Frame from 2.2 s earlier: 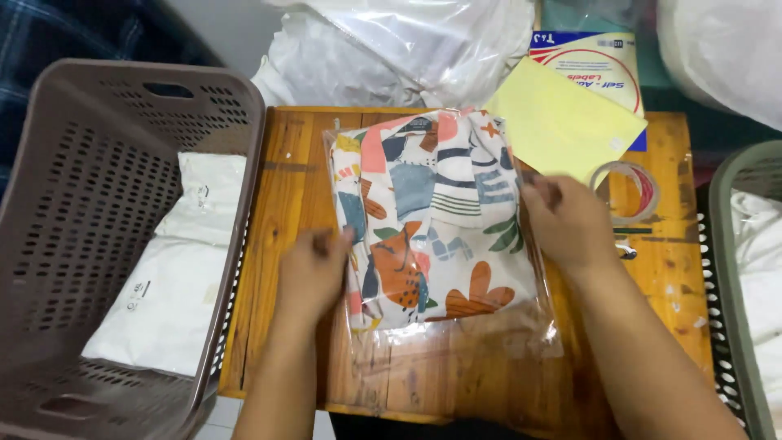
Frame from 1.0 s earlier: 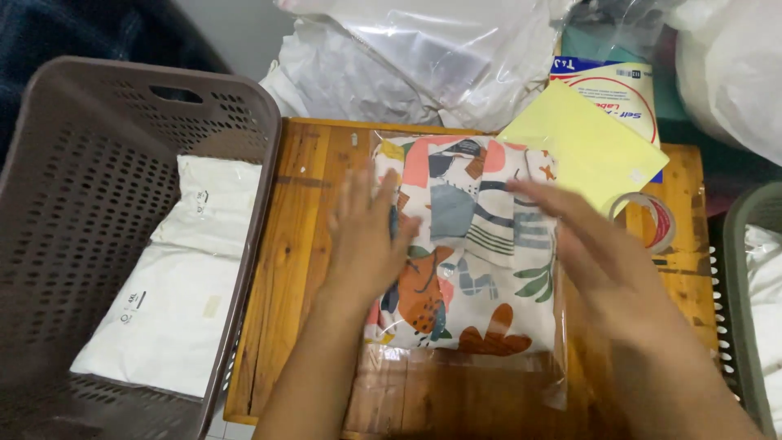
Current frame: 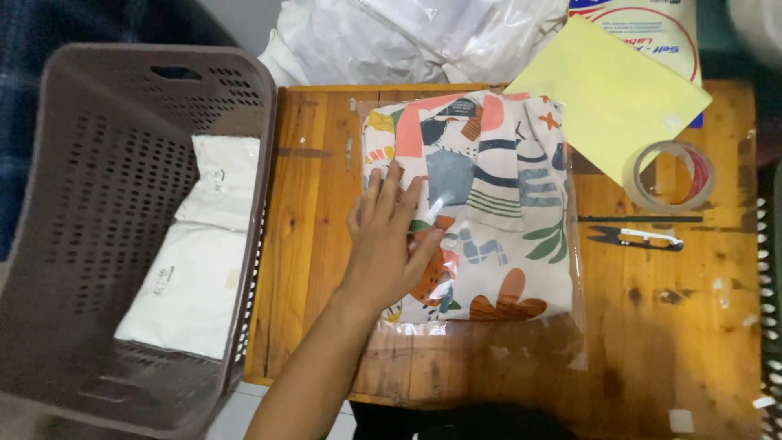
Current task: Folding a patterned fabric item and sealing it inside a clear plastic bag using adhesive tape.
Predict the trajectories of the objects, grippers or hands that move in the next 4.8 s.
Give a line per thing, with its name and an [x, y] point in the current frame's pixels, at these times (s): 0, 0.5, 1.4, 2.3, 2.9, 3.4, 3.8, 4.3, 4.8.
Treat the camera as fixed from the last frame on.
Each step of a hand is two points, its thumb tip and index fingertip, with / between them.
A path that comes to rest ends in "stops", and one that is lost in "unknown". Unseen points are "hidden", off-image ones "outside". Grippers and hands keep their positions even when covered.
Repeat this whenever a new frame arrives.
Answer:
patterned shirt in clear plastic bag: [470, 214] [461, 218] [480, 330] [464, 279] [466, 273] [467, 277] [465, 273] [463, 274] [458, 275]
left hand: [441, 233]/[419, 181] [365, 307]/[379, 287] [156, 329]/[223, 275] [403, 251]/[374, 209] [463, 293]/[434, 231] [431, 181]/[411, 162] [418, 172]/[414, 166] [355, 152]/[342, 154] [362, 159]/[365, 150]
right hand: [734, 419]/[729, 408] [585, 293]/[564, 275] outside [527, 207]/[561, 159] [506, 258]/[523, 207] [472, 166]/[471, 143] [480, 163]/[482, 157] [517, 120]/[527, 105] [381, 145]/[382, 145]

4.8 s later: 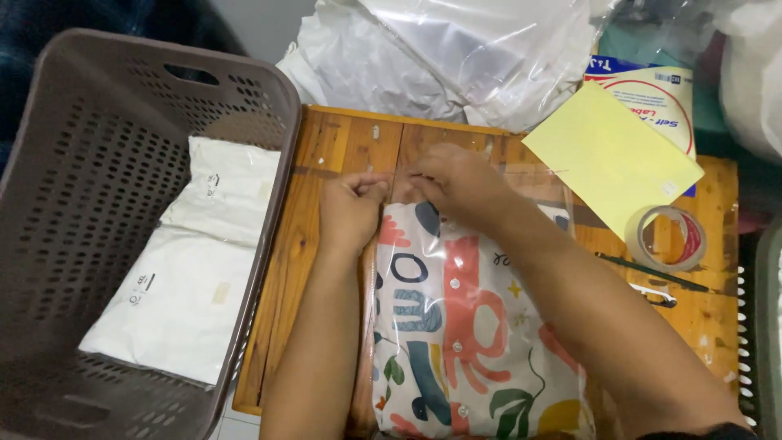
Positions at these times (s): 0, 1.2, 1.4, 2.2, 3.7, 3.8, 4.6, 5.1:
thin clear adhesive backing strip: hidden hidden hidden hidden outside outside [692, 166] hidden
left hand: [384, 188]/[387, 179] [384, 186]/[388, 177] [387, 188]/[392, 181] [387, 185]/[391, 176] [364, 170]/[365, 159] [371, 172]/[366, 162] [474, 221]/[470, 204] [378, 226]/[362, 225]
right hand: [410, 179]/[410, 178] [388, 180]/[394, 178] [388, 176]/[408, 180] [388, 176]/[396, 176] outside outside [691, 168]/[781, 121] [555, 207]/[566, 199]

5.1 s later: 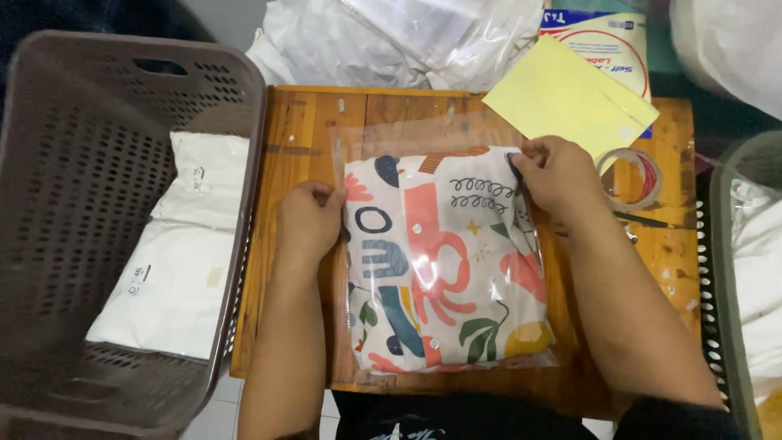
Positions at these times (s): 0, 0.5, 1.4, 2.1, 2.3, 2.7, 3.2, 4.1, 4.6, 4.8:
patterned shirt in clear plastic bag: [442, 254] [442, 268] [438, 284] [445, 281] [440, 280] [438, 279] [438, 274] stops
left hand: [347, 192]/[333, 193] [359, 270]/[348, 270] [458, 188]/[445, 175] [475, 188]/[461, 181] [395, 184]/[389, 176] [343, 174]/[325, 166] [328, 169]/[331, 166] [341, 181]/[343, 172] stops
right hand: [515, 159]/[526, 151] [518, 262]/[527, 248] [518, 174]/[521, 171] [519, 171]/[523, 167] [521, 171]/[522, 167] [521, 169]/[523, 166] [524, 172]/[524, 166] [520, 171]/[524, 167] [524, 163]/[520, 159] [524, 168]/[519, 160]

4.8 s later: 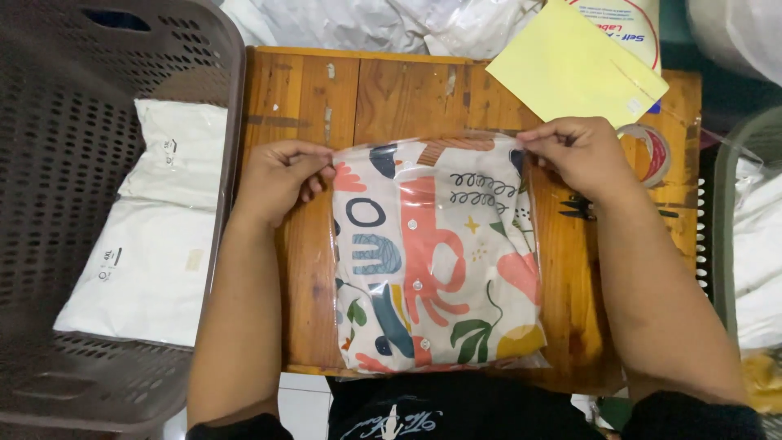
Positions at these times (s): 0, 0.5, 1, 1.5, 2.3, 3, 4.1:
patterned shirt in clear plastic bag: [436, 253] [436, 255] [436, 253] [441, 240] [441, 240] [443, 242] [401, 192]
left hand: [327, 160]/[331, 149] [317, 134]/[332, 155] [329, 173]/[327, 151] [329, 172]/[328, 146] [330, 180]/[320, 144] [334, 175]/[326, 164] [272, 145]/[269, 132]
right hand: [530, 145]/[525, 136] [524, 118]/[520, 135] [522, 154]/[518, 132] [517, 149]/[513, 118] [525, 149]/[527, 110] [522, 144]/[522, 129] [492, 89]/[498, 74]

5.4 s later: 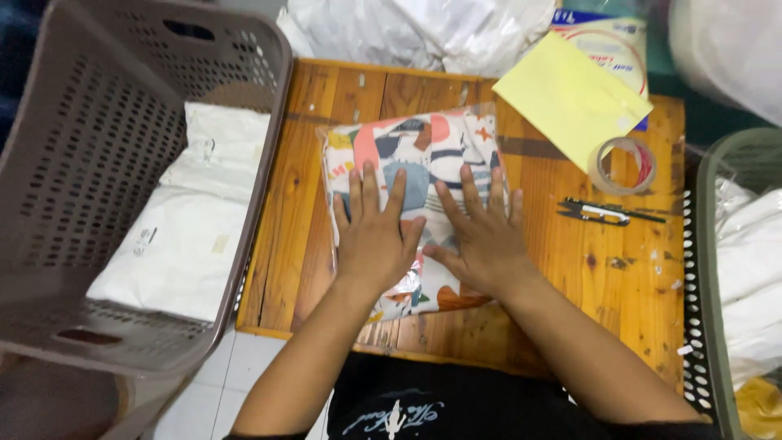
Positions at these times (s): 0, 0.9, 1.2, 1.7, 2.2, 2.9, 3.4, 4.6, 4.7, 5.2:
roll of masking tape: [622, 166] [622, 166] [622, 166] [622, 166] [622, 166] [625, 160] [640, 156] [548, 301] [545, 308] [535, 325]
left hand: [424, 219]/[402, 174] [423, 217]/[403, 176] [424, 216]/[397, 167] [453, 158]/[457, 125] [455, 157]/[458, 130] [429, 197]/[422, 162] [552, 212]/[553, 172] [522, 305]/[530, 299] [524, 314]/[524, 306] [523, 325]/[520, 316]
right hand: [421, 251]/[437, 185] [417, 248]/[434, 191] [438, 227]/[443, 182] [400, 255]/[449, 177] [405, 250]/[449, 179] [647, 126]/[667, 117] [606, 171]/[656, 126] [527, 338]/[544, 271] [524, 346]/[538, 277] [513, 362]/[540, 279]

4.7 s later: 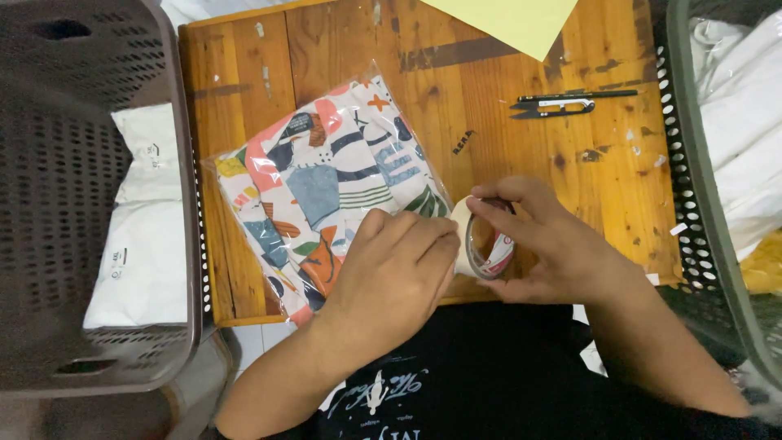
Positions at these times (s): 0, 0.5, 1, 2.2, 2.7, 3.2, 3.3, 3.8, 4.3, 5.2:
roll of masking tape: [484, 236] [473, 257] [471, 238] [481, 226] [485, 212] [463, 194] [459, 190] [457, 195] [453, 202] [463, 195]
left hand: [453, 250]/[454, 240] [451, 262]/[450, 253] [452, 252]/[444, 245] [465, 226]/[467, 197] [466, 201]/[466, 202] [439, 176]/[442, 176] [432, 163]/[447, 153] [430, 182]/[435, 185] [435, 182]/[435, 191] [486, 236]/[479, 164]
right hand: [484, 277]/[472, 204] [473, 297]/[471, 206] [474, 288]/[477, 180] [482, 277]/[474, 166] [483, 269]/[468, 174] [459, 242]/[450, 164] [460, 236]/[449, 161] [455, 241]/[444, 160] [458, 255]/[453, 146] [486, 182]/[488, 183]

